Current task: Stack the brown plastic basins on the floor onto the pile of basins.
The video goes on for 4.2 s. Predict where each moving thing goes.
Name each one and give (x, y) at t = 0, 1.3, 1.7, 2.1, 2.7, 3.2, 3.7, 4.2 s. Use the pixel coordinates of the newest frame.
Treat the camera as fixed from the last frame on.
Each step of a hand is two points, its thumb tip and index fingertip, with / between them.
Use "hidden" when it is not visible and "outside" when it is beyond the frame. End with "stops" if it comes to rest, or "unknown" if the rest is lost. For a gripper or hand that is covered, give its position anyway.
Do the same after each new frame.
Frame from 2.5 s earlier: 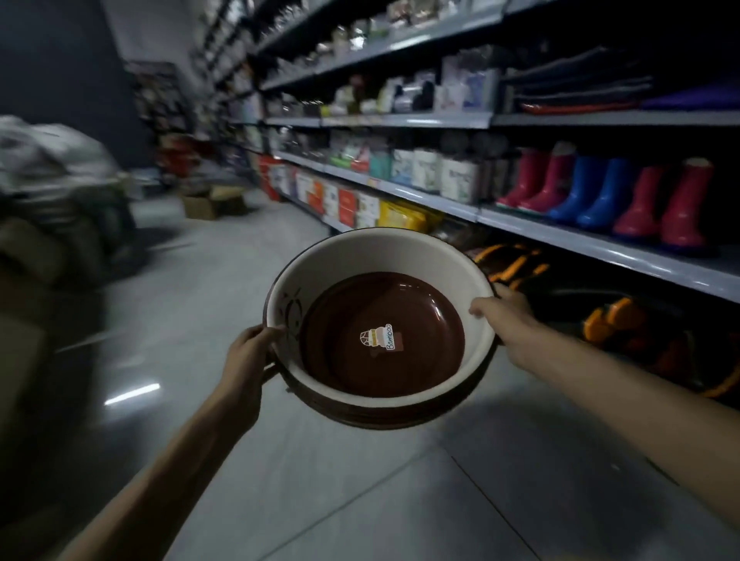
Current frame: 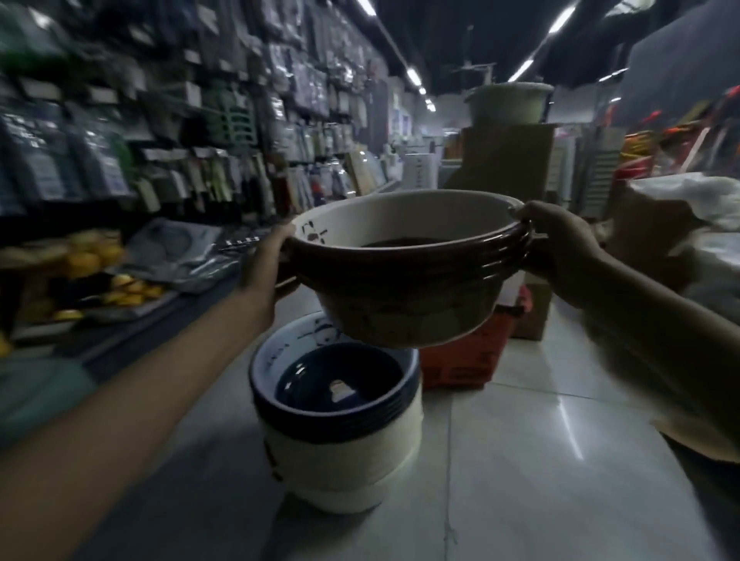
stack of brown plastic basins: (408, 264) (345, 352) (346, 353) (343, 354) (341, 354) (340, 348) stops
pile of blue and cream basins: (339, 411) (339, 411) (339, 411) (339, 411) (339, 411) (362, 441) (359, 441) (356, 441)
left hand: (297, 228)/(307, 238) (253, 342)/(267, 363) (270, 347)/(274, 344) (260, 350)/(266, 350) (235, 383)/(248, 375) (247, 425)/(254, 427) (269, 435)/(283, 438) (242, 450)/(263, 454)
right hand: (513, 213)/(506, 211) (409, 328)/(406, 322) (401, 316)/(411, 298) (400, 328)/(398, 319) (421, 319)/(400, 330) (421, 357)/(395, 365) (417, 380)/(415, 368) (424, 392)/(416, 385)

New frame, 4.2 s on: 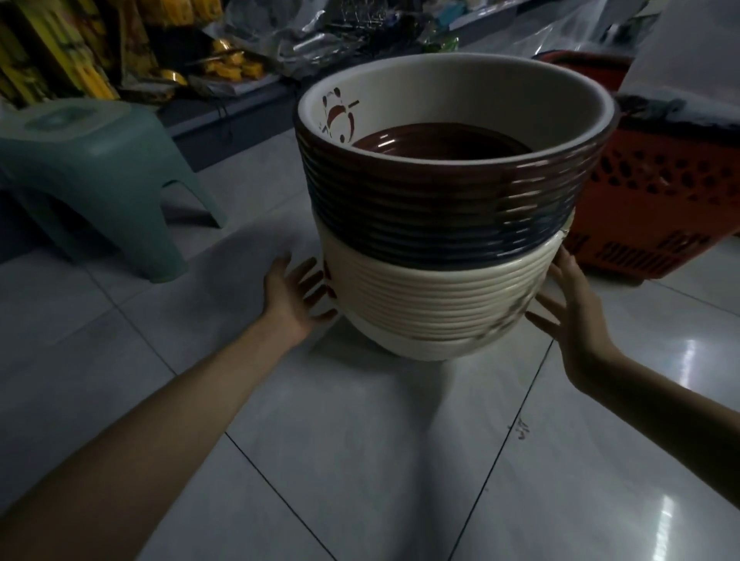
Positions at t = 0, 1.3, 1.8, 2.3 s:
left hand: (291, 252)/(317, 265) (319, 244)/(328, 251) (315, 217)/(325, 227) (311, 244)/(327, 248)
right hand: (572, 251)/(555, 239) (589, 206)/(552, 230) (577, 200)/(554, 226) (605, 242)/(546, 247)

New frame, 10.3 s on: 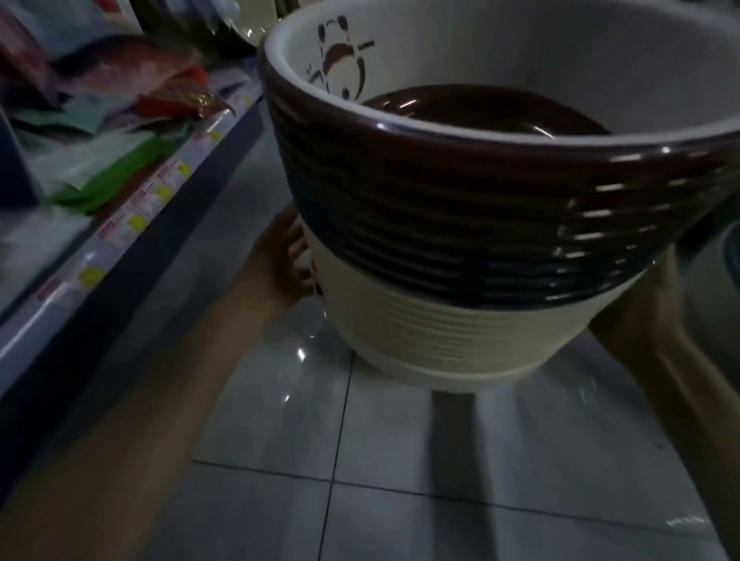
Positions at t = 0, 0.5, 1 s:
stack of brown plastic basins: hidden (499, 115) (488, 134)

